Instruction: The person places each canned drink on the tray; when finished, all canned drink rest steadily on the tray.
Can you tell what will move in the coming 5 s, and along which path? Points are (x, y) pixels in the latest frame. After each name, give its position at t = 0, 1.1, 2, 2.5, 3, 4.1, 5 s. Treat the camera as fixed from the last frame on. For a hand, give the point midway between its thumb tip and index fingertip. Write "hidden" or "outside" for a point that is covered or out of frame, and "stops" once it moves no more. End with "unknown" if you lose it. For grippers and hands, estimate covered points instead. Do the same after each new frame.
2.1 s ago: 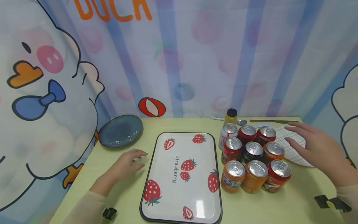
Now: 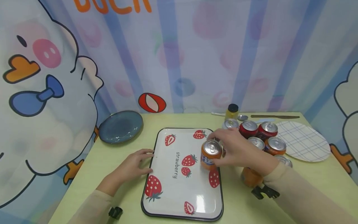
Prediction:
orange Fanta can: (211, 155) (171, 134) stops
orange soda can: (251, 178) (251, 178) (251, 178) (251, 178) (257, 168) (197, 137) (188, 135)
right hand: (207, 149) (168, 126) (215, 145) (247, 159) (250, 165) (192, 131) (186, 127)

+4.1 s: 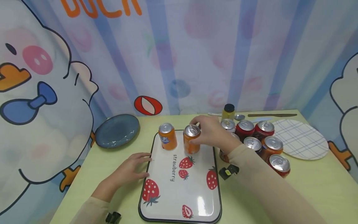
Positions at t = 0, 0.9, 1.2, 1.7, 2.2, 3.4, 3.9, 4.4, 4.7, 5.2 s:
orange soda can: (192, 139) (185, 136) stops
red patterned soda can: (279, 167) (279, 167) (279, 167) (279, 167) (279, 167) (244, 164) (208, 137) (202, 136) stops
right hand: (189, 132) (182, 129) (188, 130) (227, 146) (269, 159) (242, 158) (207, 132) (200, 130) (199, 130) (208, 128)

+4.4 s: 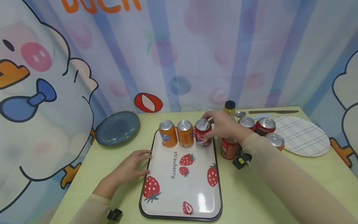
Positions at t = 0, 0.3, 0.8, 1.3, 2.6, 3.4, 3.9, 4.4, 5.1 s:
red cola can: (229, 149) (229, 149) (229, 149) (229, 149) (190, 152) (170, 150) stops
right hand: (200, 127) (199, 127) (208, 125) (226, 136) (188, 146) (168, 144) (206, 148) (247, 141) (243, 143)

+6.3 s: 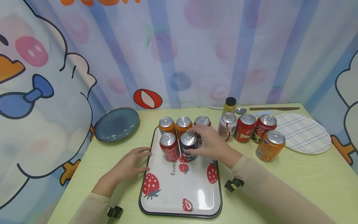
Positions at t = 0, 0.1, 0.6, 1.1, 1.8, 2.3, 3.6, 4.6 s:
orange soda can: (271, 146) (271, 146) (271, 146) (271, 146) (269, 147) (240, 148) (205, 144) (205, 144)
right hand: (186, 139) (186, 139) (213, 139) (260, 138) (264, 140) (237, 142) (213, 131) (224, 122)

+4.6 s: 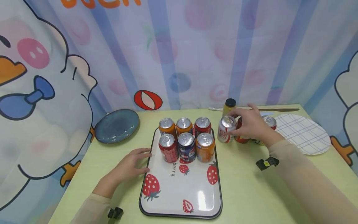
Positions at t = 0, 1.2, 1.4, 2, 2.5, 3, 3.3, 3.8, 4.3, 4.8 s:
silver Diet Coke can: (226, 129) (184, 170) (170, 171) (166, 172) stops
red Coca-Cola can: (242, 133) (242, 133) (242, 133) (242, 133) (242, 133) (245, 130) (242, 133) (211, 166) (191, 172) (188, 173)
right hand: (224, 123) (183, 163) (170, 163) (184, 157) (235, 122) (239, 123) (236, 128) (208, 158) (187, 166) (199, 155)

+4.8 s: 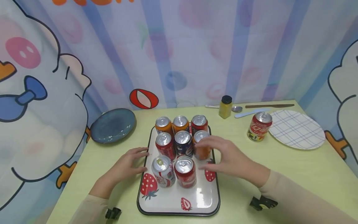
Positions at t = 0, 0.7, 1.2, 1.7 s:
red and yellow Coca-Cola can: (260, 127) (260, 127) (258, 132) (227, 153)
right hand: (196, 153) (251, 119) (250, 124) (227, 142)

